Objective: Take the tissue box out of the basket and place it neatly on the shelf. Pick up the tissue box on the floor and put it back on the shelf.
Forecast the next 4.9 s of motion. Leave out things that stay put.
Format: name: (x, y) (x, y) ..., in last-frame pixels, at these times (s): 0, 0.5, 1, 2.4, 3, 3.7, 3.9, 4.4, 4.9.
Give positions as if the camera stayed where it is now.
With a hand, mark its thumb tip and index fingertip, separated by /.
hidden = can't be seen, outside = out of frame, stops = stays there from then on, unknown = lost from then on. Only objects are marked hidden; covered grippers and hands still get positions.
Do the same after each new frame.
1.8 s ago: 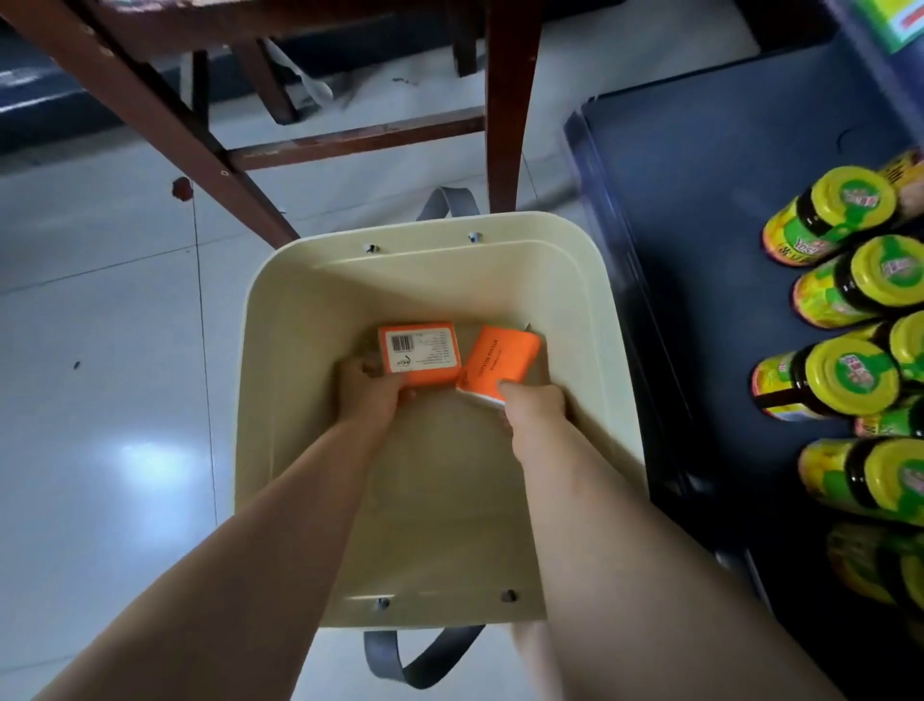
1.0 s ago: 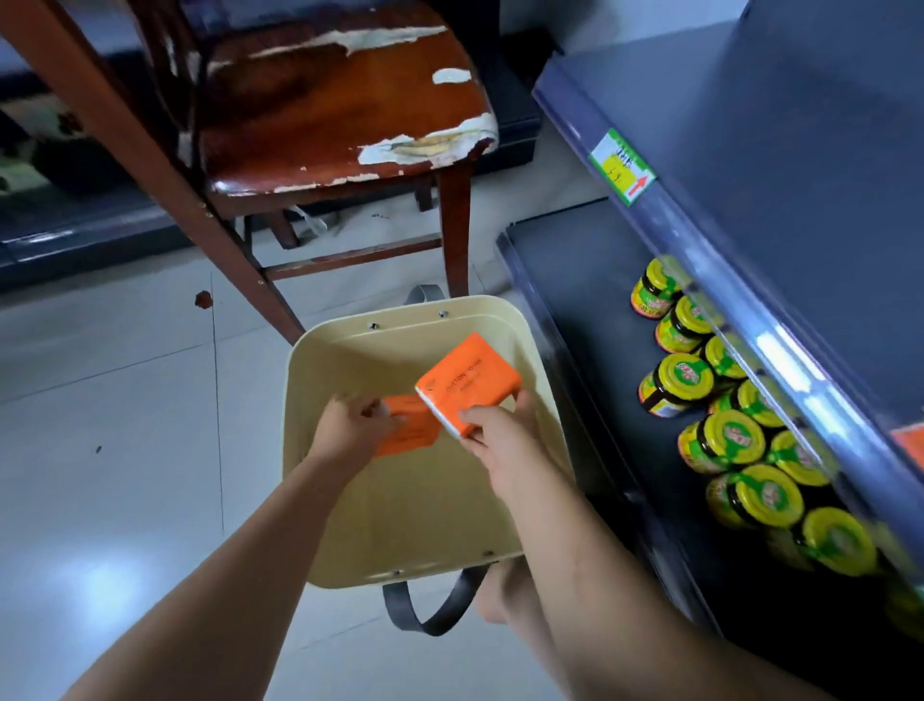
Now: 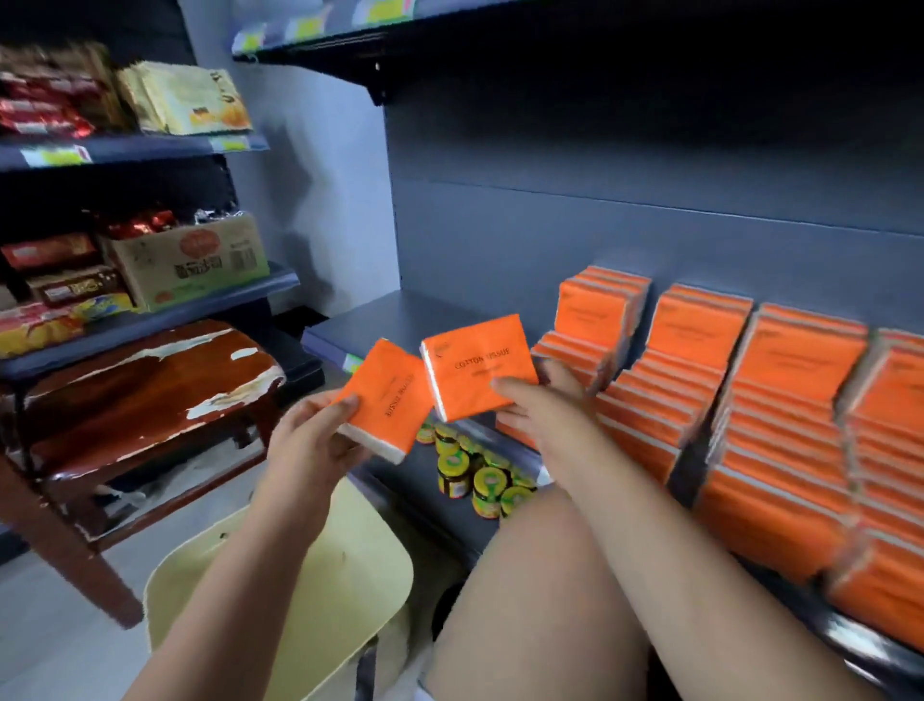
orange tissue pack: (385, 399) (623, 326) (679, 302) (693, 338) stops
orange tissue pack: (479, 366) (736, 355) (824, 311) (806, 367) (800, 366) (831, 359) stops
left hand: (354, 402)/(351, 398) (594, 353)/(596, 308) (660, 330)/(656, 276) (661, 335)/(675, 299) (668, 338)/(684, 308) (833, 379)/(798, 327) outside/(912, 387) unknown
right hand: (488, 388)/(503, 370) (735, 387)/(767, 357) (821, 341)/(880, 302) (841, 384)/(853, 349) (829, 383)/(849, 349) (876, 380)/(907, 352) outside unknown

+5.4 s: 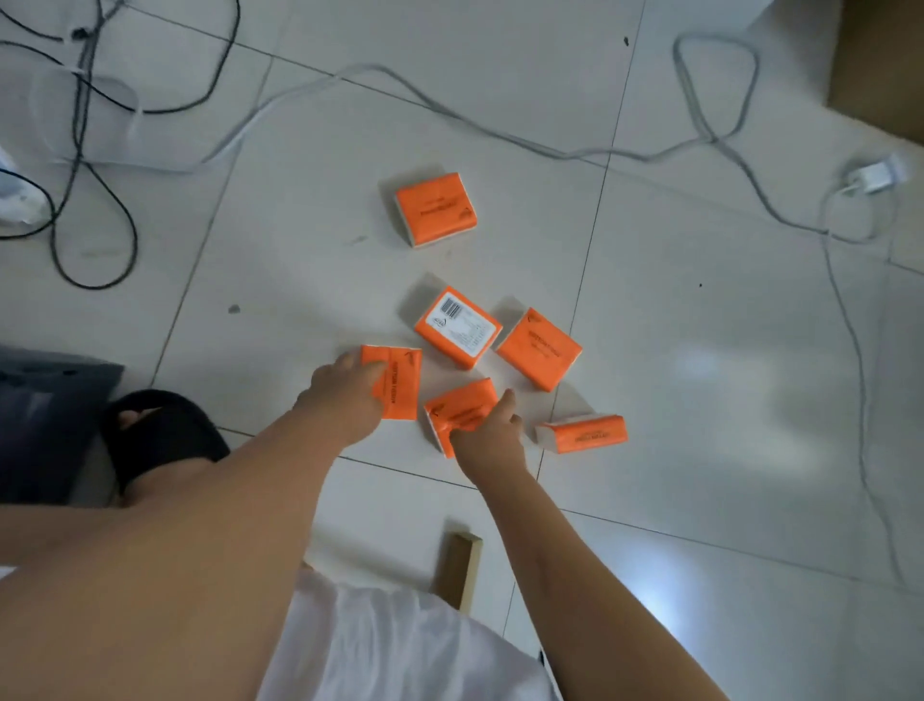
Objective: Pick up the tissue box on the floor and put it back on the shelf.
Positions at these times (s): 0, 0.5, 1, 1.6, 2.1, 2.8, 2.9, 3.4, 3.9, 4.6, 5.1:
orange tissue pack: (390, 382) (382, 389) (346, 378) outside hidden hidden hidden hidden hidden hidden hidden
orange tissue pack: (462, 415) (446, 416) (432, 390) outside hidden hidden hidden hidden hidden hidden hidden
left hand: (372, 404)/(383, 370) (372, 373)/(400, 339) (331, 385)/(302, 370) unknown
right hand: (453, 424)/(502, 398) (442, 422)/(479, 402) (435, 398)/(454, 402) outside unknown

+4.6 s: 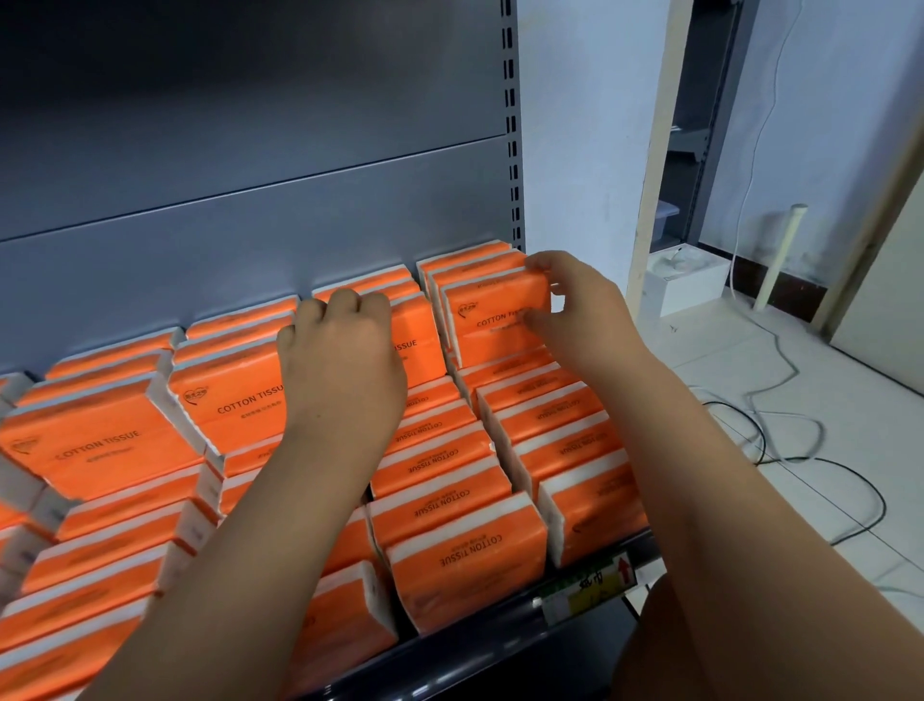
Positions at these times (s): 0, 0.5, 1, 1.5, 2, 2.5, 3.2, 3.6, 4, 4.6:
orange tissue pack: (397, 344) (402, 341) (369, 339) stops
left hand: (358, 359)/(364, 329) (408, 340)/(376, 324) (562, 312)/(510, 246) outside outside outside outside outside outside outside
right hand: (535, 312)/(529, 262) (521, 305)/(528, 244) (580, 314)/(625, 268) outside outside unknown

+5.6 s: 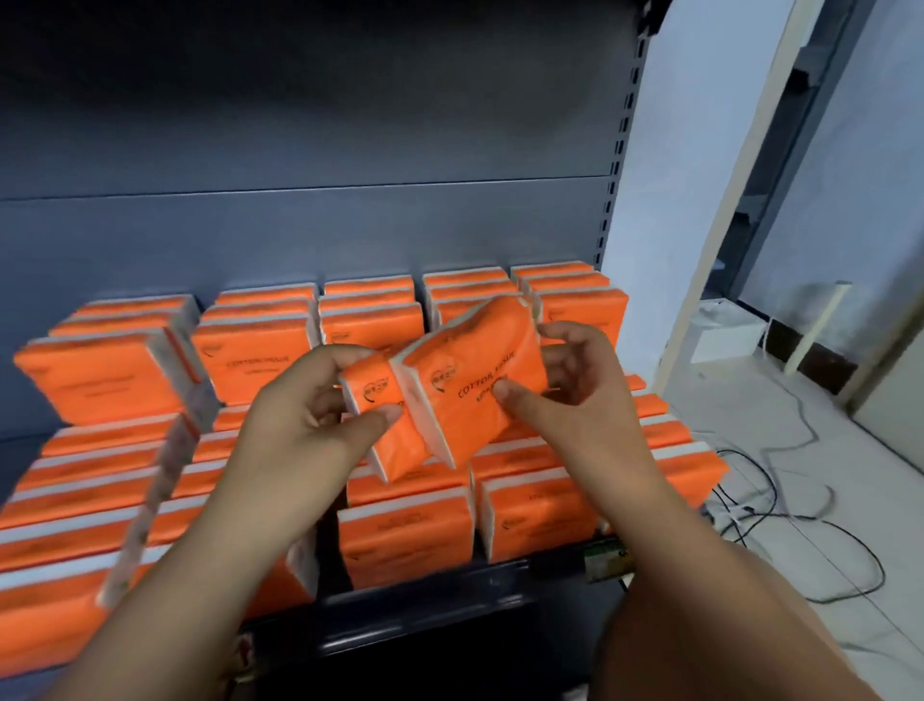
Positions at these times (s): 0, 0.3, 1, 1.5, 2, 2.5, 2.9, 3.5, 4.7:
orange tissue pack: (397, 412) (362, 413) (470, 348) (501, 346) (495, 323) (496, 340) (496, 346) (510, 345) (510, 345)
orange tissue pack: (472, 379) (439, 402) (600, 310) (588, 335) (599, 333) stops
left hand: (391, 414)/(389, 369) (375, 416)/(365, 359) (442, 362)/(440, 318) (468, 366)/(468, 312) (466, 345)/(434, 300) (468, 341)/(450, 306) (461, 353)/(462, 312) (523, 364)/(477, 307) outside
right hand: (496, 386)/(539, 331) (466, 414)/(453, 323) (628, 310)/(625, 269) (615, 335)/(606, 292) (547, 347)/(550, 291) (545, 343)/(546, 296) (549, 344)/(544, 309) (544, 343)/(554, 300) outside

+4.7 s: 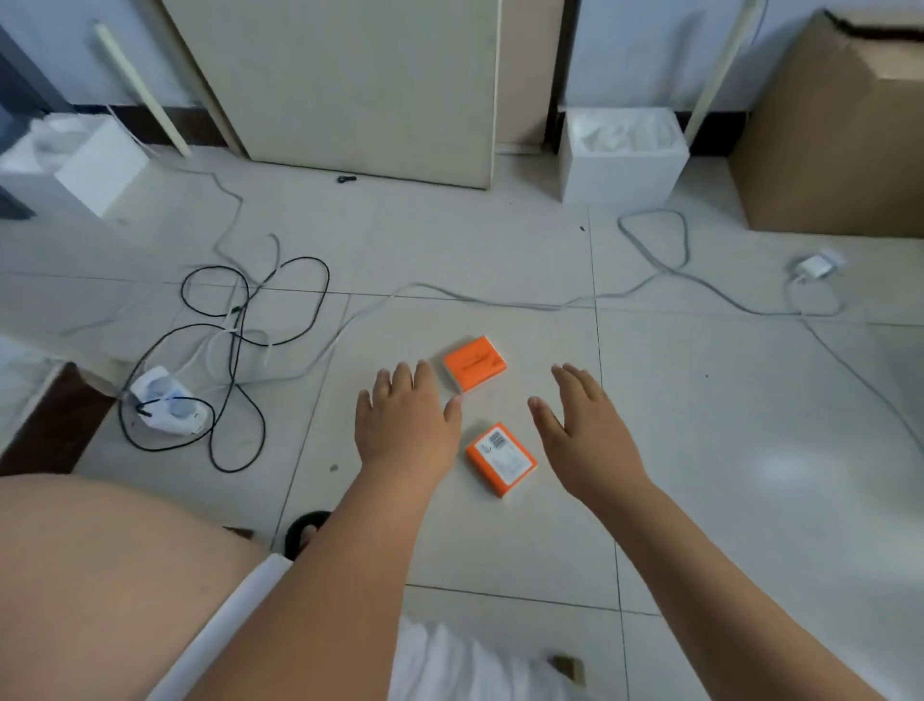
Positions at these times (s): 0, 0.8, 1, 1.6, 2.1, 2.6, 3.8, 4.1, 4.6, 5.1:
orange tissue pack: (474, 363) (487, 361) (475, 378) (346, 382) (15, 321) hidden hidden hidden hidden hidden
orange tissue pack: (501, 458) (492, 462) (492, 460) (447, 417) (194, 308) outside hidden hidden hidden hidden
left hand: (451, 396)/(418, 363) (480, 379)/(476, 368) (478, 386)/(461, 351) (346, 379)/(318, 371) (17, 326)/outside unknown
right hand: (538, 396)/(559, 363) (473, 466)/(513, 436) (476, 469)/(513, 433) (431, 433)/(466, 390) (216, 301)/(203, 274) outside unknown

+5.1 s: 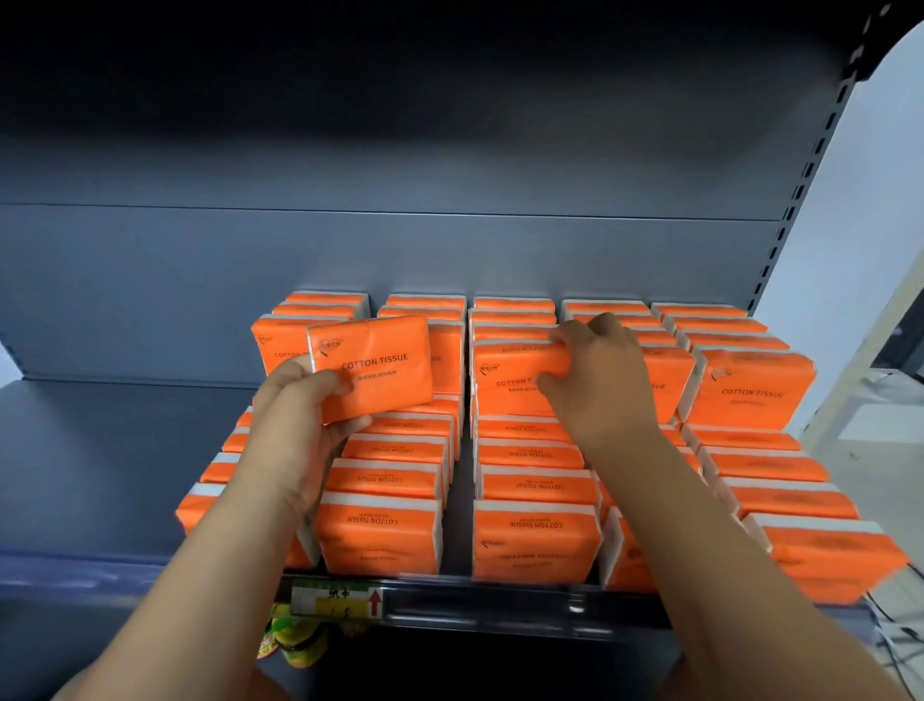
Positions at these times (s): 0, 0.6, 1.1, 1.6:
orange tissue pack: (371, 367) (396, 367) (404, 372) (413, 372)
left hand: (347, 381)/(343, 361) (366, 387)/(337, 342) (361, 387)/(359, 351) (382, 384)/(377, 353)
right hand: (553, 376)/(559, 339) (482, 376)/(478, 342) (430, 408)/(420, 375) (432, 409)/(424, 380)

